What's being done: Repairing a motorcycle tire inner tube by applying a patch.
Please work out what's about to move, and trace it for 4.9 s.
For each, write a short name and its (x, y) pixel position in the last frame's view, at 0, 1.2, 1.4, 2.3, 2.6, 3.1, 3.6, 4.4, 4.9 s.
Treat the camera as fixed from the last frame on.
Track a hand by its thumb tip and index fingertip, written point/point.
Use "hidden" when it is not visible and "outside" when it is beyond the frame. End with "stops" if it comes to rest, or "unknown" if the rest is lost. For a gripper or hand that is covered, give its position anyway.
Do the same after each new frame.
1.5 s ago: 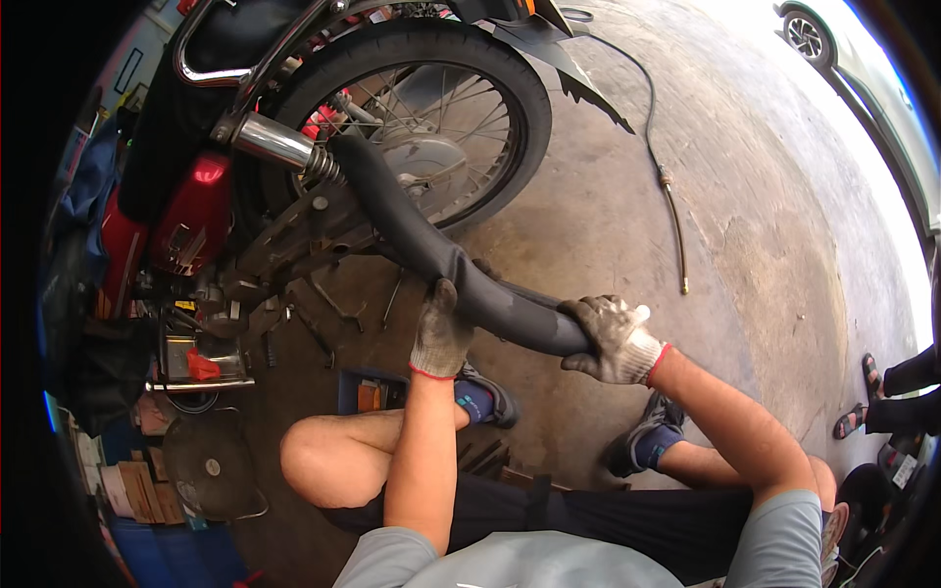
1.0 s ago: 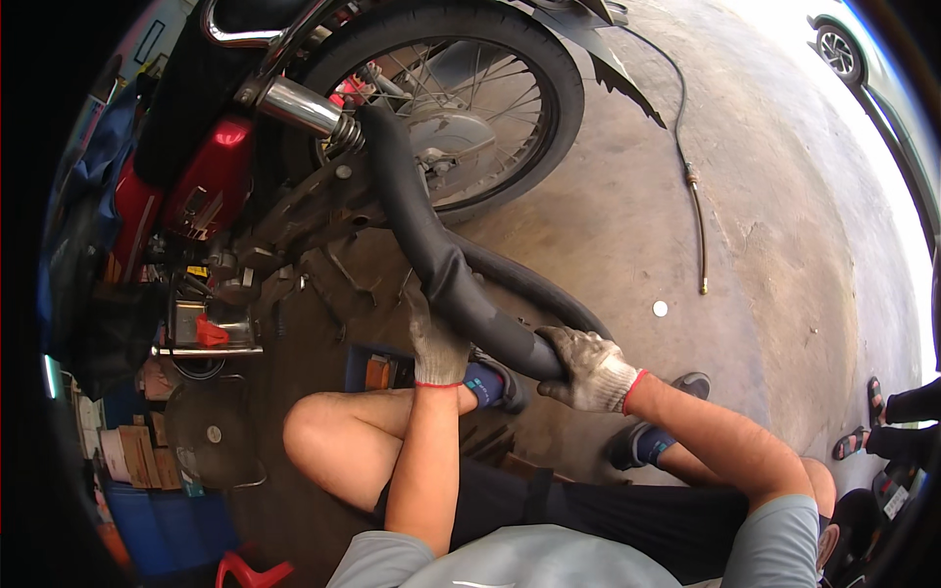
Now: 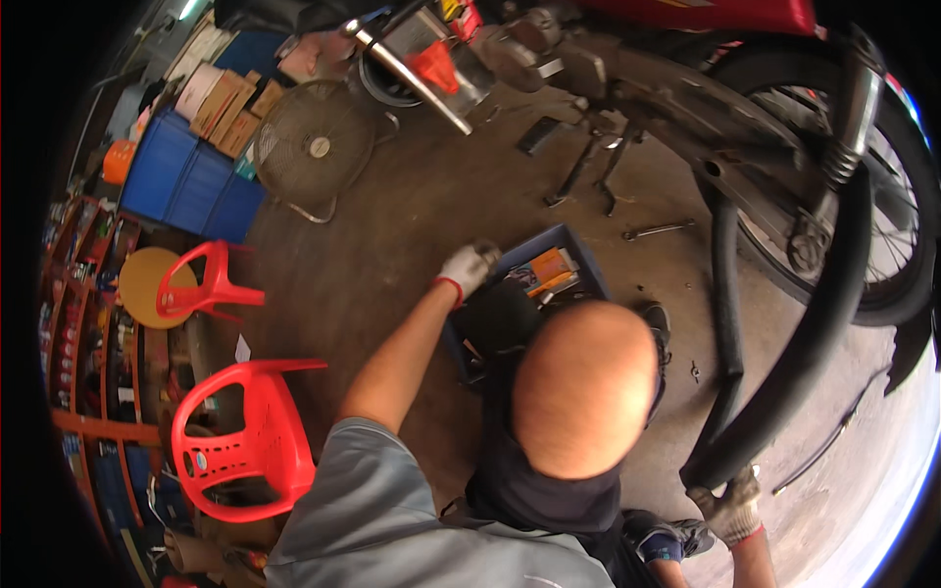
black rubber inner tube: (816, 345) (853, 344) (845, 347) (724, 350) (675, 326) (677, 352) (678, 340) (684, 307) (819, 365)
yellow and blue patch box sleeve: hidden (503, 329) (502, 323) (878, 440) (862, 406) (802, 366) (788, 369) (788, 388) (768, 424)
left hand: (498, 257)/(497, 257) (497, 338)/(482, 319) (500, 343)/(481, 322) (889, 449)/(876, 358) (866, 407)/(860, 372) (804, 365)/(792, 335) (798, 374)/(788, 345) (777, 387)/(776, 353) (826, 471)/(836, 446)
right hand: (685, 497)/(724, 454) (716, 515)/(739, 476) (710, 512)/(733, 480) (688, 473)/(714, 438) (658, 442)/(682, 406) (824, 410)/(824, 388) (813, 379)/(816, 372) (815, 393)/(805, 390) (792, 442)/(784, 438)

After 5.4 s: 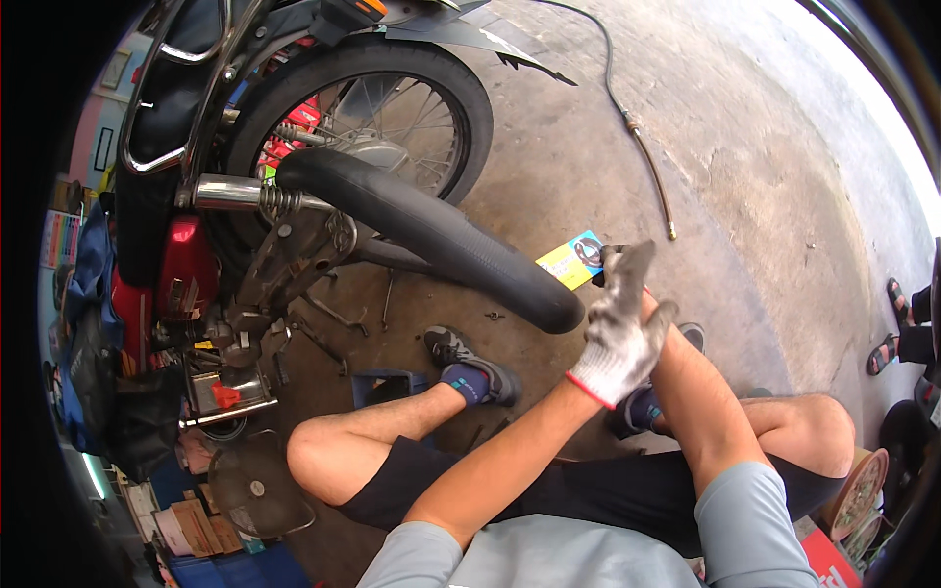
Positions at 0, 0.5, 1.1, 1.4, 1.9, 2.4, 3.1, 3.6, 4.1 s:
yellow and blue patch box sleeve: (573, 260) (569, 278) (616, 286) (625, 303) (632, 308) stops
patch kit inner tray with patches: hidden hidden (577, 316) (586, 323) (581, 318) (579, 324) (575, 329) (586, 333) (586, 333)
small white glue tube: hidden hidden hidden hidden hidden hidden hidden (576, 328) (581, 310)
left hand: (660, 301)/(638, 246) (557, 301)/(549, 294) (571, 319)/(568, 319) (576, 328)/(567, 327) (589, 314)/(578, 318) (572, 345)/(572, 329) (569, 333)/(568, 327) (558, 322)/(557, 325) (562, 316)/(564, 318)
right hand: (604, 242)/(604, 248) (606, 246)/(611, 252) (649, 266)/(655, 273) (659, 278)/(661, 271) (601, 328)/(602, 319) (599, 339)/(597, 328) (581, 336)/(580, 327) (579, 328)/(585, 322) (588, 287)/(587, 290)

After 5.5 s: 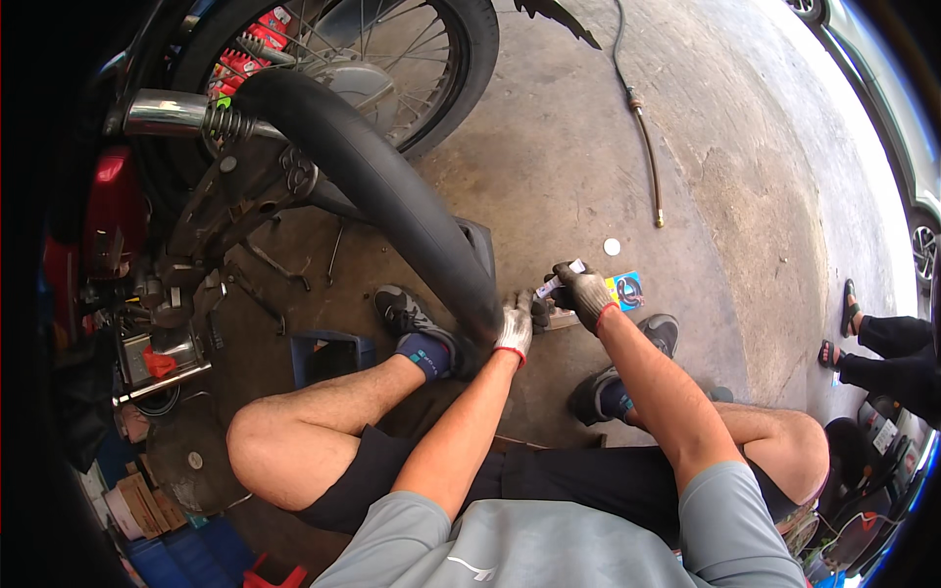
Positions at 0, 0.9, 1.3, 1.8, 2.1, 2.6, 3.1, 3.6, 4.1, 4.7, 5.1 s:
black rubber inner tube: (426, 235) (426, 235) (418, 246) (351, 256) (345, 282) (327, 315) (345, 306) (360, 286) (350, 291) stops
small white glue tube: (559, 279) (549, 234) (522, 275) (480, 301) (485, 304) (494, 283) (512, 267) (457, 278) (431, 301) (424, 296) (429, 289)
left hand: (530, 288)/(538, 296) (529, 323)/(520, 318) (526, 366)/(513, 358) (386, 253)/(313, 238) (353, 260)/(334, 253) (303, 298)/(323, 272) (317, 290)/(335, 262) (328, 274)/(345, 249) (320, 275)/(339, 252) stops
right hand: (558, 266)/(556, 268) (561, 213)/(543, 218) (532, 254)/(515, 259) (494, 273)/(476, 277) (499, 279)/(483, 285) (510, 259)/(492, 262) (530, 243)/(511, 245) (459, 273)/(445, 261) (426, 310)/(415, 287) (428, 297)/(410, 282) (424, 295)/(410, 277)

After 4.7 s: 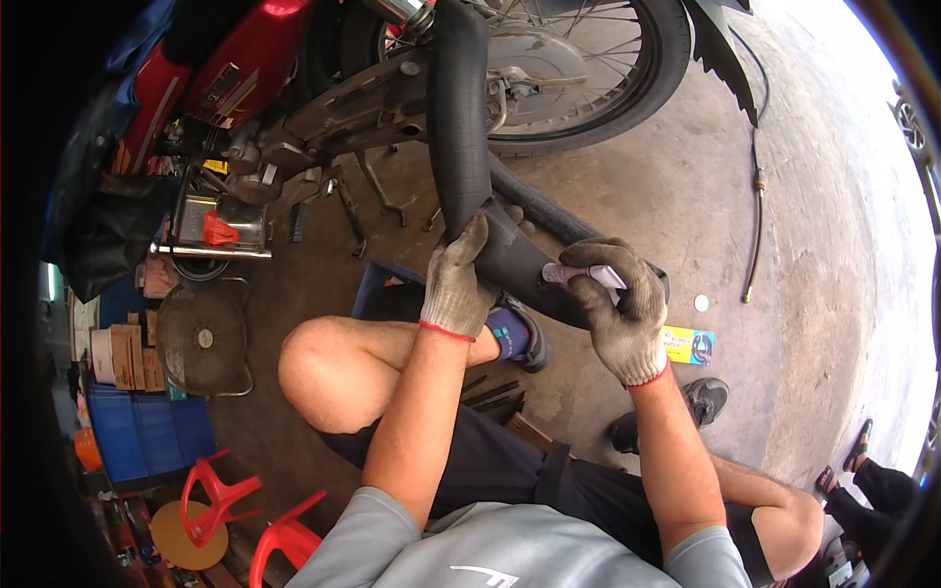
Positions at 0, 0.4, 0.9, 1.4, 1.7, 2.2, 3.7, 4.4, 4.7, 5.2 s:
small white glue tube: (584, 275) (590, 271) (573, 271) (580, 269) (587, 259) (587, 265) (577, 260) (550, 284) (551, 277) (570, 260)
right hand: (585, 278)/(579, 257) (582, 275)/(579, 253) (565, 277)/(567, 255) (572, 268)/(573, 246) (582, 255)/(577, 239) (575, 271)/(571, 252) (560, 270)/(560, 245) (540, 292)/(536, 266) (552, 277)/(543, 258) (563, 263)/(556, 239)

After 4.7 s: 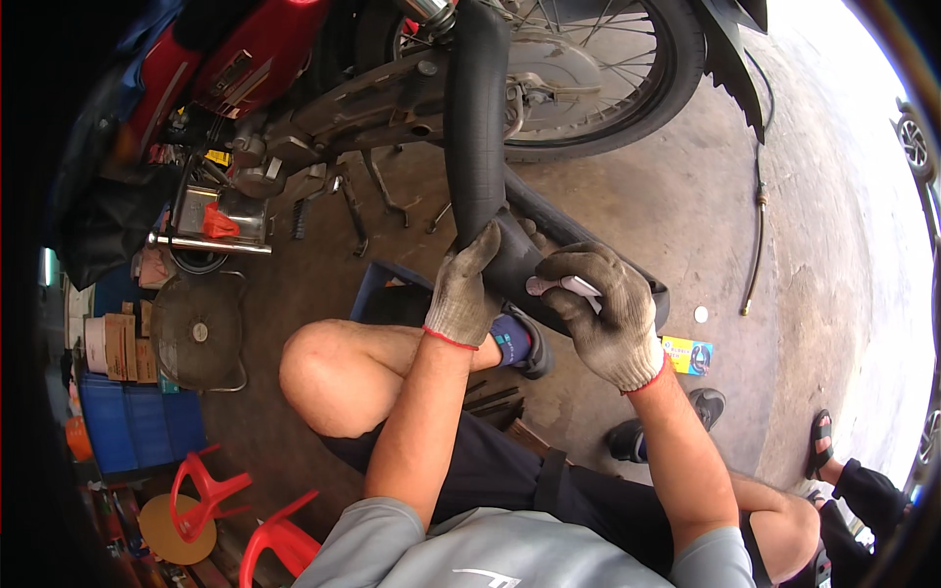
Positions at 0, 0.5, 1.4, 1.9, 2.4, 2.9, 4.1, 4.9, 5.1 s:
small white glue tube: (565, 287) (583, 270) (586, 254) (568, 287) (562, 285) (599, 253) (578, 258) (576, 254) (586, 247)
right hand: (565, 287)/(557, 267) (576, 273)/(570, 248) (579, 257)/(576, 238) (547, 302)/(541, 274) (547, 294)/(542, 269) (596, 251)/(595, 232) (571, 261)/(573, 236) (561, 263)/(564, 237) (585, 250)/(588, 232)

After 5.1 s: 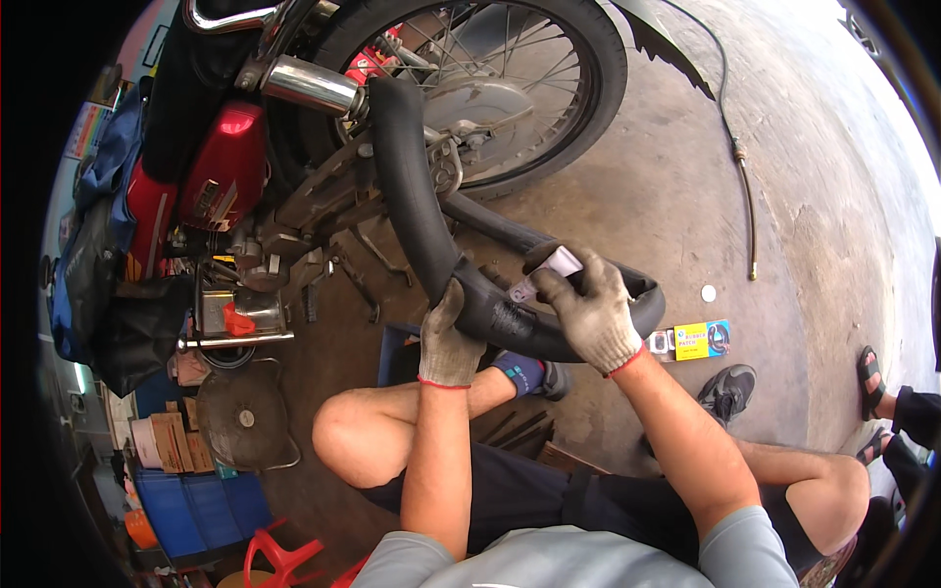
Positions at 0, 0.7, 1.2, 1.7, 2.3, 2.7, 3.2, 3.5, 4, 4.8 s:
black rubber inner tube: (470, 294) (470, 293) (471, 295) (471, 295) (472, 296) (472, 297) (472, 295) (474, 296) (490, 298) (584, 232)
small white glue tube: (547, 273) (560, 291) (551, 321) (562, 299) (546, 286) (545, 284) (566, 292) (582, 290) (632, 265) (684, 244)
left hand: (450, 283)/(469, 257) (452, 283)/(468, 258) (452, 282)/(469, 258) (451, 283)/(467, 257) (452, 283)/(470, 258) (453, 284)/(470, 258) (454, 284)/(470, 257) (455, 284)/(471, 258) (474, 284)/(485, 250) (621, 363)/(620, 349)
right hand: (545, 277)/(546, 258) (553, 294)/(551, 276) (538, 330)/(534, 306) (557, 302)/(554, 281) (547, 284)/(542, 271) (544, 284)/(539, 270) (558, 292)/(554, 282) (575, 285)/(571, 275) (642, 250)/(626, 248) (704, 244)/(693, 236)

